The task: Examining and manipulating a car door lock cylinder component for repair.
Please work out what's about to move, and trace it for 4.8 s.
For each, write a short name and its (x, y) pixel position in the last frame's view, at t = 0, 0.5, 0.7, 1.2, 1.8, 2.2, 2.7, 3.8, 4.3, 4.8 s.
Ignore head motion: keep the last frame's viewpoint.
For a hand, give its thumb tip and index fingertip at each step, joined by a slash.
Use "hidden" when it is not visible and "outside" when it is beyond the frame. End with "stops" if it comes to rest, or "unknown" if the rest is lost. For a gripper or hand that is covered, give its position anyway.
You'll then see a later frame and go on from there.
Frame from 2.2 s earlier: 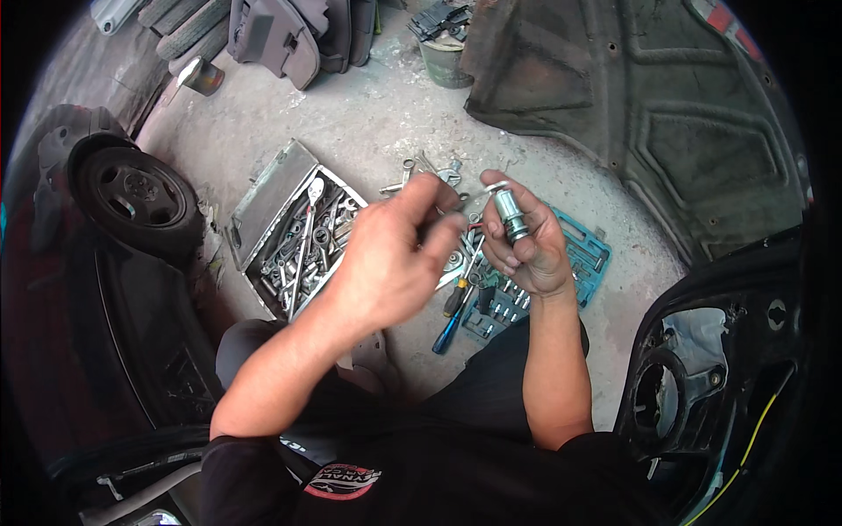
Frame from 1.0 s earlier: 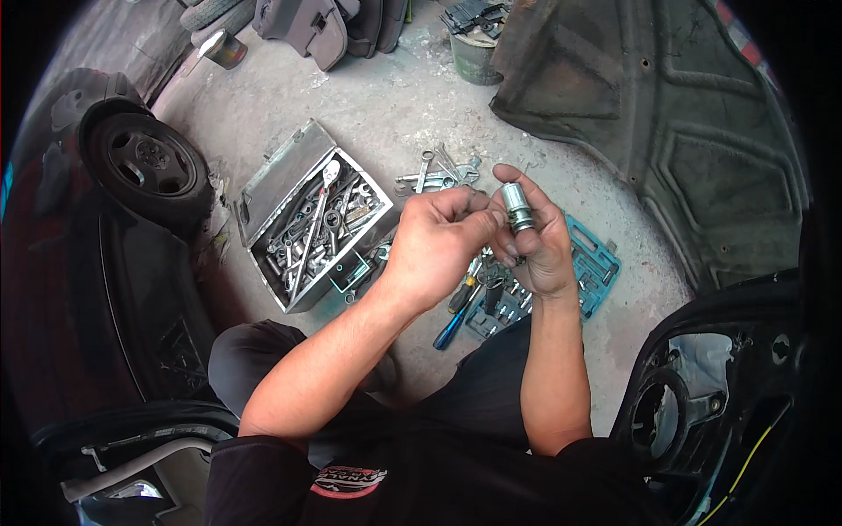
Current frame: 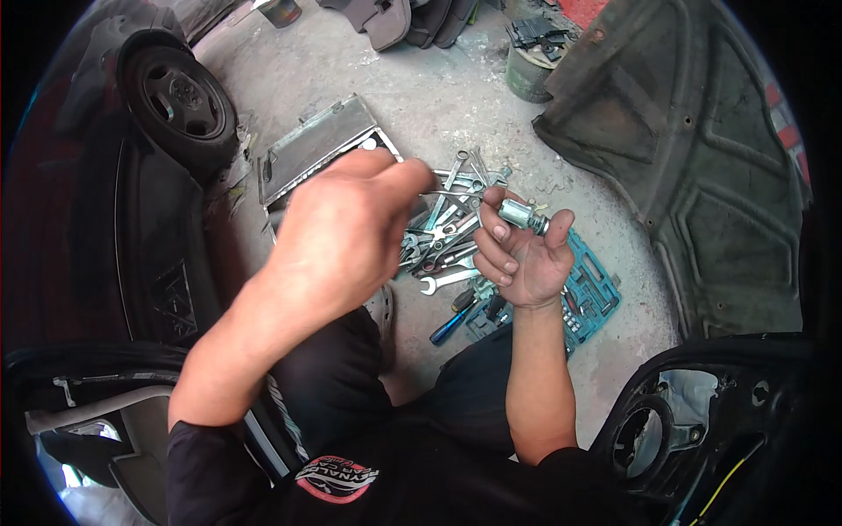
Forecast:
silver door lock cylinder: (522, 217) (420, 216) (390, 233) (352, 229) (354, 225) (359, 226) (377, 209) (412, 202) (411, 205) (418, 209)
coil spring with long wire end: (432, 193) (277, 249) (247, 255) (320, 238) (327, 233) (312, 242) (330, 200) (401, 330) stops
left hand: (383, 205)/(414, 187) (332, 240)/(352, 225) (288, 241)/(307, 224) (325, 247)/(341, 239) (326, 242)/(338, 234) (346, 237)/(347, 232) (369, 208)/(368, 213) (360, 296)/(356, 295) (365, 295)/(362, 296) (360, 201)/(357, 194)
right hand: (578, 211)/(481, 188) (444, 254)/(396, 186) (363, 264)/(372, 202) (328, 257)/(337, 206) (328, 259)/(340, 202) (344, 263)/(345, 200) (383, 230)/(365, 181) (449, 218)/(392, 178) (445, 222)/(391, 176) (449, 234)/(389, 173)

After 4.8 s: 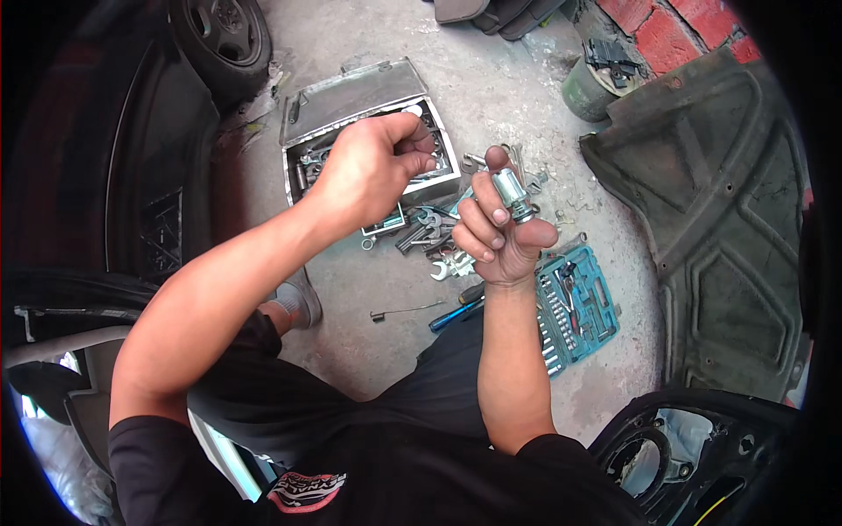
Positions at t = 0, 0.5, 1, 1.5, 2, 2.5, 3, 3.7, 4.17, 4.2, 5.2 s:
silver door lock cylinder: (512, 195) (486, 187) (458, 192) (448, 195) (448, 195) (447, 185) (448, 177) (473, 182) (489, 187) (490, 188) (469, 201)
small flat metal strip: (433, 158) (462, 194) (425, 186) (425, 193) (426, 191) (427, 187) (424, 182) (438, 194) (450, 202) (451, 204) (459, 226)
left hand: (428, 166)/(426, 157) (464, 196)/(467, 190) (417, 185)/(418, 180) (415, 188)/(422, 181) (417, 184)/(421, 180) (415, 183)/(421, 176) (417, 177)/(426, 159) (421, 194)/(426, 187) (438, 210)/(444, 195) (441, 213)/(446, 198) (440, 229)/(445, 218)
right hand: (541, 231)/(485, 146) (505, 219)/(475, 146) (412, 212)/(449, 153) (407, 204)/(443, 160) (407, 206)/(440, 169) (406, 202)/(439, 154) (455, 196)/(433, 148) (504, 209)/(448, 142) (518, 223)/(460, 145) (516, 225)/(461, 146) (472, 247)/(451, 155)

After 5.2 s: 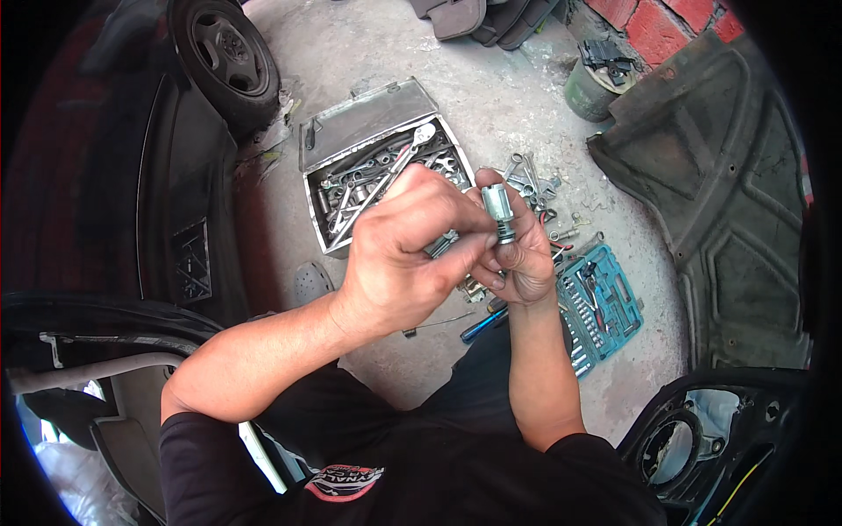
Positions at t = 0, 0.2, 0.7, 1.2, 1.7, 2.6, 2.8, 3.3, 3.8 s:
silver door lock cylinder: (499, 212) (495, 211) (491, 207) (492, 208) (491, 209) (483, 220) (483, 220) (493, 223) (484, 226)
small flat metal strip: (493, 234) (489, 231) (479, 223) (468, 216) (477, 227) hidden hidden hidden hidden
left hand: (476, 238)/(481, 228) (477, 246)/(485, 234) (473, 243)/(477, 233) (440, 221)/(449, 214) (458, 227)/(466, 214) (454, 248)/(467, 238) (457, 252)/(469, 242) (459, 253)/(471, 236) (460, 257)/(468, 245)
right hand: (505, 252)/(478, 171) (500, 251)/(475, 174) (493, 248)/(473, 173) (501, 245)/(473, 169) (498, 244)/(471, 171) (484, 259)/(464, 181) (484, 259)/(465, 180) (494, 261)/(473, 178) (485, 263)/(462, 184)

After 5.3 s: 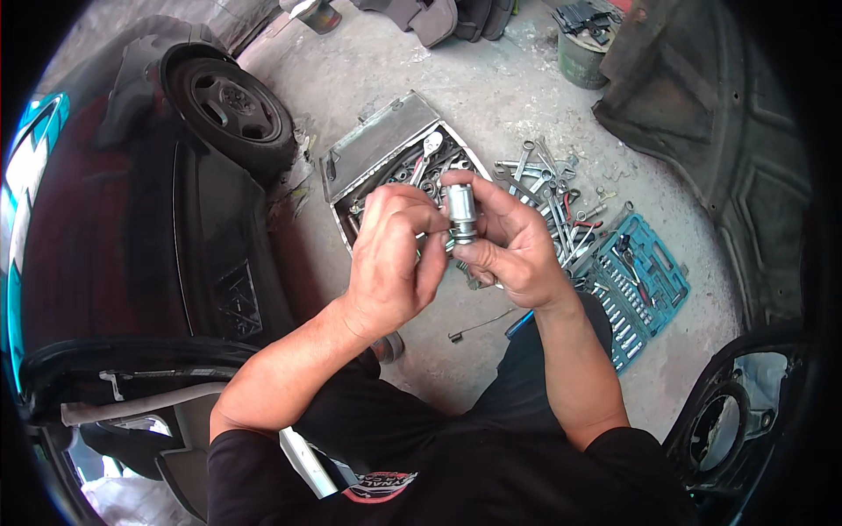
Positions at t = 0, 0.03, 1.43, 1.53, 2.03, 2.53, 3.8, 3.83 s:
left hand: (437, 235)/(440, 222) (437, 235)/(441, 221) (441, 246)/(447, 224) (449, 244)/(452, 225) (440, 241)/(446, 229) (433, 238)/(433, 230) (437, 261)/(444, 246) (432, 257)/(439, 243)

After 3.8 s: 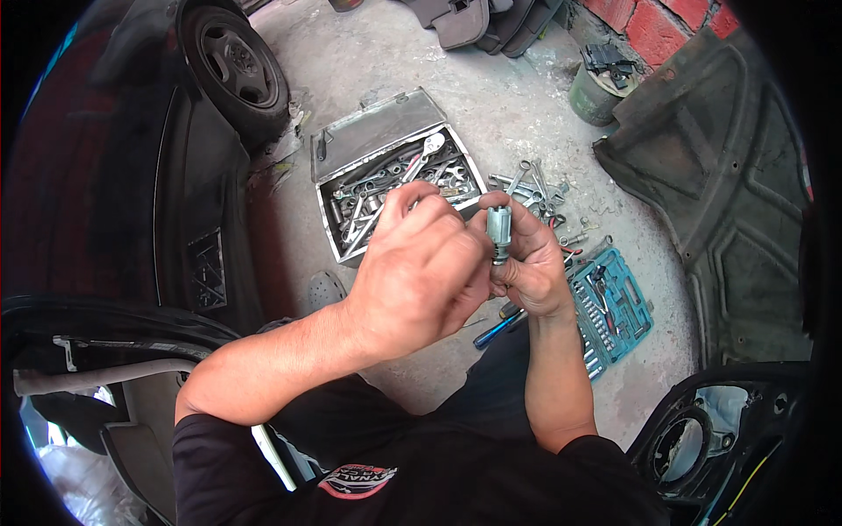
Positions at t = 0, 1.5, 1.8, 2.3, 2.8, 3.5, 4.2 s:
silver door lock cylinder: (499, 233) (487, 235) (481, 230) (477, 231) (482, 235) (509, 214) (513, 220)
small flat metal strip: hidden hidden (465, 244) (462, 236) (468, 243) (462, 197) (471, 212)
left hand: (465, 262)/(483, 250) (455, 258)/(466, 253) (458, 246)/(458, 241) (456, 235)/(462, 232) (464, 241)/(464, 239) (445, 205)/(437, 203) (458, 219)/(456, 205)
right hand: (491, 269)/(476, 195) (478, 270)/(473, 200) (472, 269)/(477, 204) (470, 267)/(478, 200) (471, 270)/(476, 201) (506, 253)/(489, 179) (510, 259)/(492, 186)

